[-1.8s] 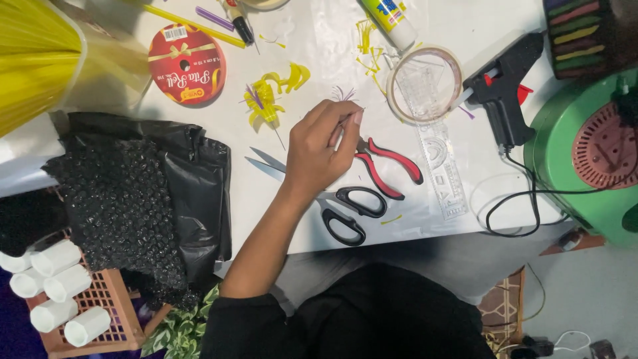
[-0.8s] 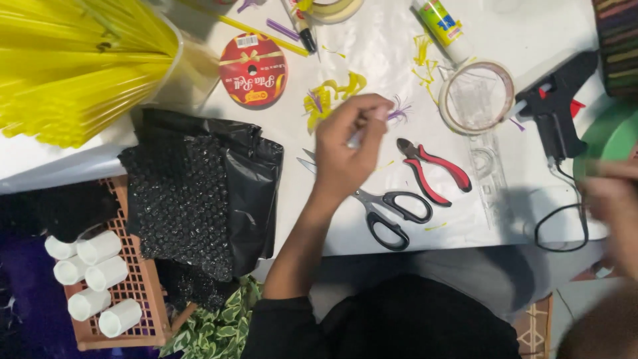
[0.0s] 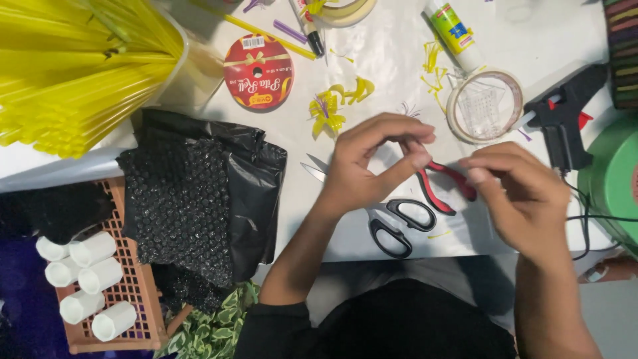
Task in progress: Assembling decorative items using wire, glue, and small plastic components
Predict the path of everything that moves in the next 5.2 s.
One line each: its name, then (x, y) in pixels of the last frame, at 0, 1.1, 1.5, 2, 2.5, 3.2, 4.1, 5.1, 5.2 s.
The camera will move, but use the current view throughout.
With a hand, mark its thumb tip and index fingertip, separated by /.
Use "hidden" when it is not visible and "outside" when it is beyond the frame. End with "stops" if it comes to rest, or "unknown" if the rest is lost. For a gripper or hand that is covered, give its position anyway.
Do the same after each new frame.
purple fringed straw piece: (410, 115) (418, 123) (435, 132) (435, 135) (440, 143) (436, 148) (393, 122) (424, 136) (417, 143)
short thin wire: (449, 164) (446, 184) (443, 177) (437, 173) (436, 173) (432, 178) hidden hidden (417, 134)
left hand: (427, 154)/(427, 134) (401, 132)/(410, 131) (425, 143)/(401, 140) (426, 146)/(394, 143) (430, 156)/(402, 143) (430, 156)/(402, 146) (398, 136)/(373, 128) (409, 154)/(377, 136) (403, 160)/(382, 132)
right hand: (469, 170)/(463, 167) (459, 191)/(461, 187) (455, 184)/(453, 186) (436, 184)/(435, 182) (432, 187)/(432, 184) (432, 192)/(428, 193) (449, 181)/(445, 180) (438, 146)/(438, 147) (435, 150)/(434, 156)

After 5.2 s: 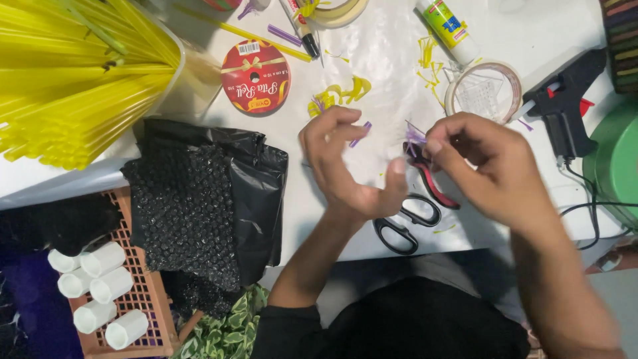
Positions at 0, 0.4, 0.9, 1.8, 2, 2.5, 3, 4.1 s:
purple fringed straw piece: (416, 138) (423, 160) (406, 136) (392, 151) (394, 160) (422, 175) (428, 173) (418, 163)
black-handled scissors: (380, 208) (380, 208) (380, 208) (444, 224) (508, 210) (463, 215) (460, 212) (452, 203)
left hand: (400, 155)/(378, 129) (428, 159)/(425, 162) (399, 138)/(399, 143) (395, 151)/(390, 146) (396, 158)/(392, 156) (423, 176)/(432, 177) (425, 176)/(423, 180) (418, 166)/(418, 172)
right hand: (433, 144)/(433, 150) (442, 162)/(450, 164) (469, 126)/(467, 125) (474, 264)/(471, 234) (489, 259)/(509, 253) (461, 273)/(478, 254) (459, 269)/(471, 248) (449, 245)/(462, 246)

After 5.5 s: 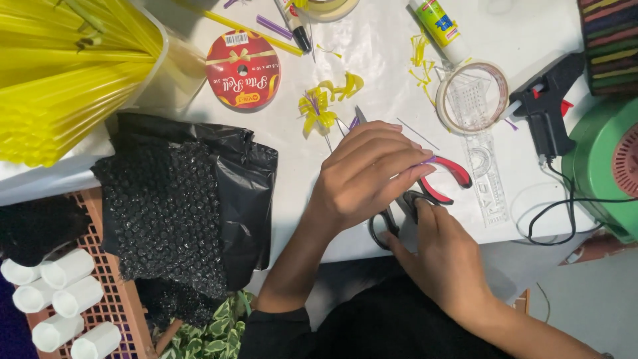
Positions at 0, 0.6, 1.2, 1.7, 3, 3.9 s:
purple fringed straw piece: (427, 160) (426, 181) (432, 166) (430, 149) (390, 138) (347, 116)
black-handled scissors: (384, 194) (379, 175) stops
left hand: (429, 163)/(425, 156) (439, 187)/(441, 172) (440, 184)/(429, 124) (439, 159)/(429, 150) (401, 152)/(396, 135) (358, 122)/(357, 113)
right hand: (390, 237)/(421, 213) (453, 179)/(448, 167) (452, 164)/(450, 162) (450, 152)/(439, 158) (476, 138)/(476, 139) (426, 191)/(437, 183)

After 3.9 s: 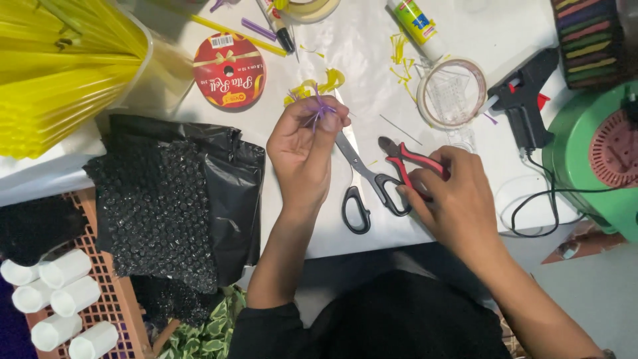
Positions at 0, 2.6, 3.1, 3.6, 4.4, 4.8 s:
purple fringed straw piece: (321, 110) (339, 114) (335, 118) (341, 120) (355, 119) (366, 134)
red-handled cutting pliers: (411, 166) (438, 174) stops
left hand: (331, 115)/(331, 107) (349, 120)/(350, 110) (345, 121)/(345, 112) (351, 126)/(350, 117) (365, 127)/(359, 116) (373, 144)/(376, 130)

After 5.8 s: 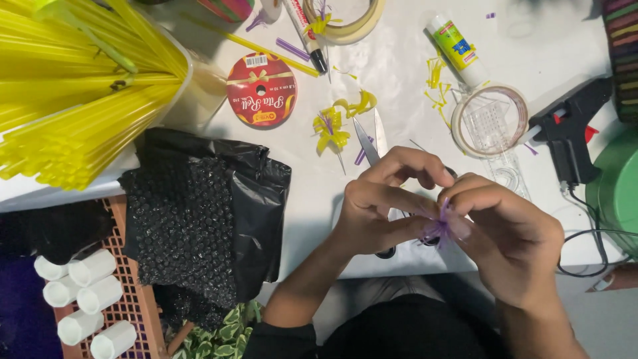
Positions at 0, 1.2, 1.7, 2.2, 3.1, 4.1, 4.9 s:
purple fringed straw piece: (443, 223) (418, 197) (411, 193) (404, 187) (408, 186) (414, 188) (427, 207)
black hot glue gun: (567, 125) (569, 121) outside (608, 243) (627, 241) (564, 226) (545, 245)
left hand: (438, 226)/(444, 214) (426, 204)/(416, 204) (420, 202)/(413, 191) (412, 197)/(408, 186) (417, 198)/(411, 186) (420, 201)/(421, 189) (435, 218)/(429, 204)
right hand: (452, 220)/(451, 220) (549, 152)/(586, 134) (592, 206)/(607, 174) (560, 287)/(544, 275) (573, 286)/(569, 275) (506, 240)/(498, 234) (478, 251)/(476, 250)

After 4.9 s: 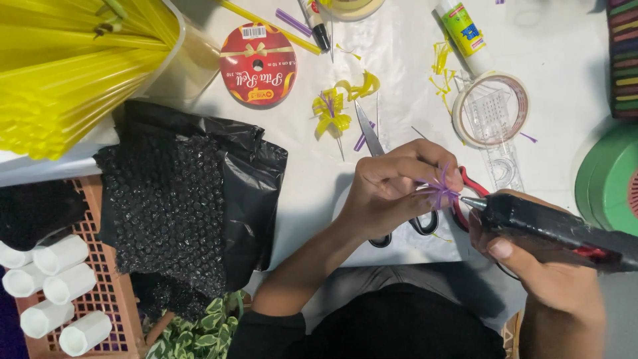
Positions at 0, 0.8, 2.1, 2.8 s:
purple fringed straw piece: (442, 190) (470, 216) (462, 195) (471, 199)
black hot glue gun: (553, 231) (590, 187) (564, 170) (567, 169)
left hand: (449, 203)/(445, 187) (460, 211)/(474, 201) (473, 197)/(450, 207) (455, 195)/(479, 194)
right hand: (486, 237)/(480, 237) (481, 212)/(513, 201) (483, 195)/(505, 187) (485, 197)/(512, 184)

